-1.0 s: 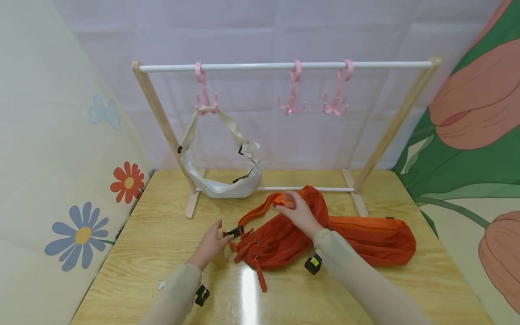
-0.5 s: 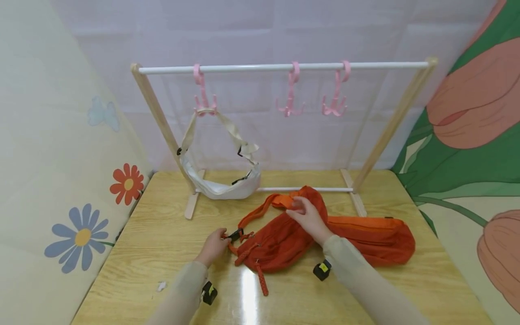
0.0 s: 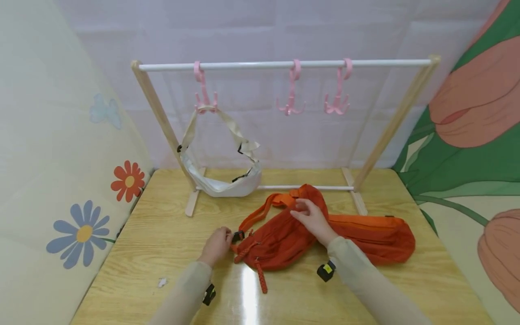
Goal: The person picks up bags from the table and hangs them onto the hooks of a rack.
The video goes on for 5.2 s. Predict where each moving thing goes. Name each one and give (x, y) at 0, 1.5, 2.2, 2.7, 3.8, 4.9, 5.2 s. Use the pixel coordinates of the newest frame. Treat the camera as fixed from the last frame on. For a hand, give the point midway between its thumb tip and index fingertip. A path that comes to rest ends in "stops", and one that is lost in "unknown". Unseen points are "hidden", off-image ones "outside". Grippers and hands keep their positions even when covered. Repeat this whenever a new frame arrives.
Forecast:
orange waist bag: (282, 237) (272, 224) (264, 225) (258, 233) (268, 224) (285, 208) (287, 202)
left hand: (232, 237) (227, 197) (223, 181) (220, 178) (211, 204) (235, 225) (238, 223)
right hand: (297, 207) (303, 202) (300, 206) (291, 223) (314, 181) (312, 144) (309, 140)

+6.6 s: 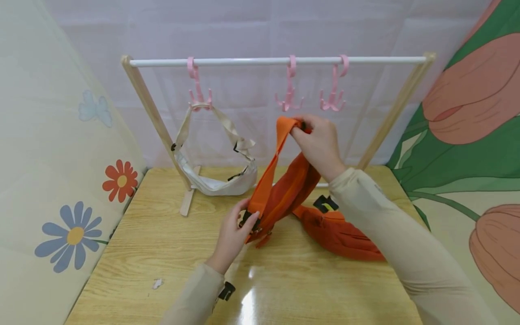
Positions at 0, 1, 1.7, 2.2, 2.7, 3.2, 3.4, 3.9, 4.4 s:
orange waist bag: (288, 191) (278, 204) (272, 209) (273, 210) (261, 211) (259, 211) (263, 216) (274, 206) (285, 197)
left hand: (256, 207) (231, 195) (222, 165) (235, 161) (253, 139) (266, 136) (265, 139) (249, 152) (242, 141)
right hand: (292, 121) (316, 138) (320, 167) (319, 175) (298, 186) (279, 170) (284, 166) (308, 160) (323, 145)

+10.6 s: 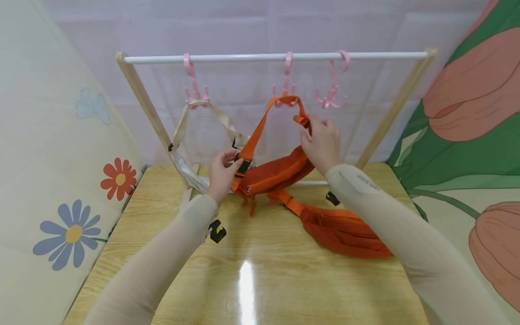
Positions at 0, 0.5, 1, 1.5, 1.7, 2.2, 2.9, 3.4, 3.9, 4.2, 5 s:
orange waist bag: (278, 173) (279, 174) (288, 153) stops
orange waist bag: (353, 234) (353, 234) (353, 234) (353, 234) (353, 234) (353, 234) (353, 234) (353, 234) (359, 233) (359, 233) (355, 217)
left hand: (241, 154) (236, 165) (232, 181) (233, 190) (234, 192) (235, 198) (234, 204) (235, 206) (235, 209) (236, 211) (239, 213)
right hand: (308, 122) (315, 133) (320, 156) (325, 163) (326, 166) (331, 178) (328, 200) (322, 215) (319, 236) (324, 235) (348, 210)

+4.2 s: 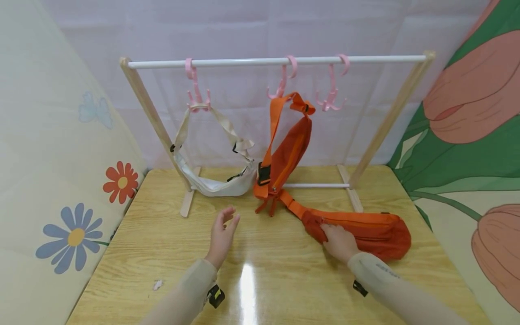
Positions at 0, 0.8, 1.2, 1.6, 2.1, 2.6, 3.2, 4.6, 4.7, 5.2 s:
orange waist bag: (360, 235) (356, 220) (357, 212) (363, 204) (362, 199) (352, 201) (337, 208) (334, 217) (334, 217) (314, 225)
left hand: (237, 214) (240, 216) (243, 217) (246, 217) (251, 218) (258, 216) (267, 213) (246, 184) (245, 181) (255, 165)
right hand: (326, 238) (349, 212) (360, 204) (374, 194) (379, 190) (372, 190) (357, 197) (365, 202) (365, 205) (354, 224)

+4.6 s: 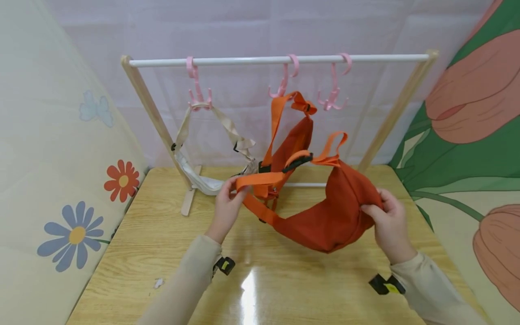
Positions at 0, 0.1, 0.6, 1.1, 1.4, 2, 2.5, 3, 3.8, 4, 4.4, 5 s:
orange waist bag: (336, 217) (336, 216) (316, 224) (302, 237) (292, 241) (292, 231) (294, 231) (296, 230) (316, 229) (317, 227) (315, 217) (318, 204)
left hand: (247, 183) (246, 180) (256, 164) (282, 154) (296, 151) (308, 153) (315, 151) (306, 156) (300, 172) (297, 171) (293, 163) (292, 148)
right hand: (366, 202) (367, 204) (355, 224) (332, 245) (321, 254) (350, 197) (328, 176) (335, 172) (364, 155) (369, 151) (372, 142) (379, 124)

